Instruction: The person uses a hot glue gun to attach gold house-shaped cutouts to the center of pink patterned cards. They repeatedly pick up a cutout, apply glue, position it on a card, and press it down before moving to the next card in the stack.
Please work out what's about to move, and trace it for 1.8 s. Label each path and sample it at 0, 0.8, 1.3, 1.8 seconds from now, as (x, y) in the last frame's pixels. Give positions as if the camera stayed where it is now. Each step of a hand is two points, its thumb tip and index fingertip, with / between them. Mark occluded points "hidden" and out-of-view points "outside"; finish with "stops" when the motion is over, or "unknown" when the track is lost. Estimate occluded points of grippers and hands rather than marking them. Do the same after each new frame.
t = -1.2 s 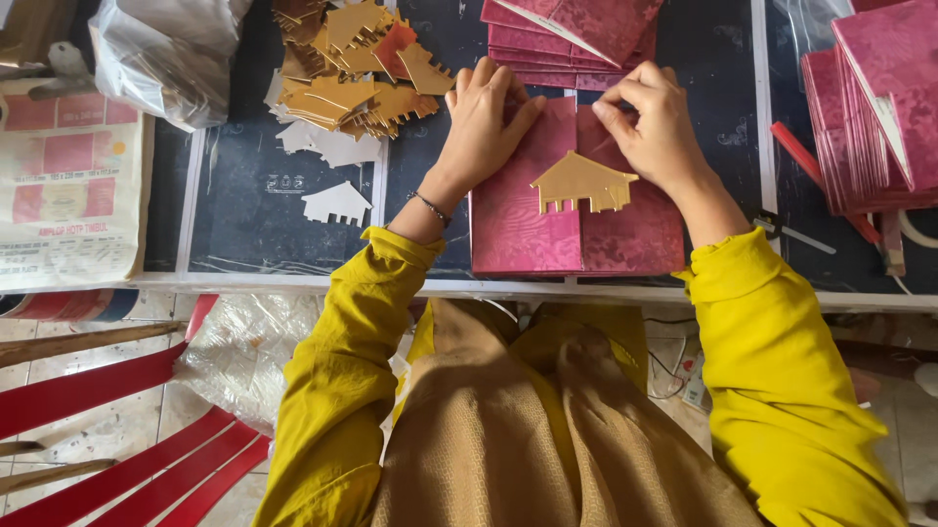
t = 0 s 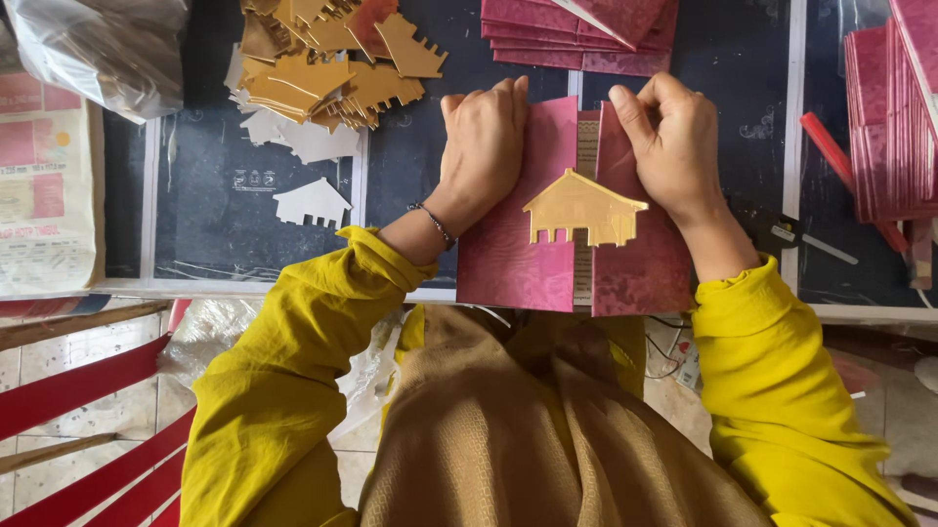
left hand: (522, 83)/(516, 124) (542, 337)/(536, 199) (550, 317)/(532, 196) (536, 326)/(535, 196)
right hand: (614, 92)/(641, 125) (633, 282)/(651, 211) (594, 312)/(626, 232) (628, 296)/(647, 228)

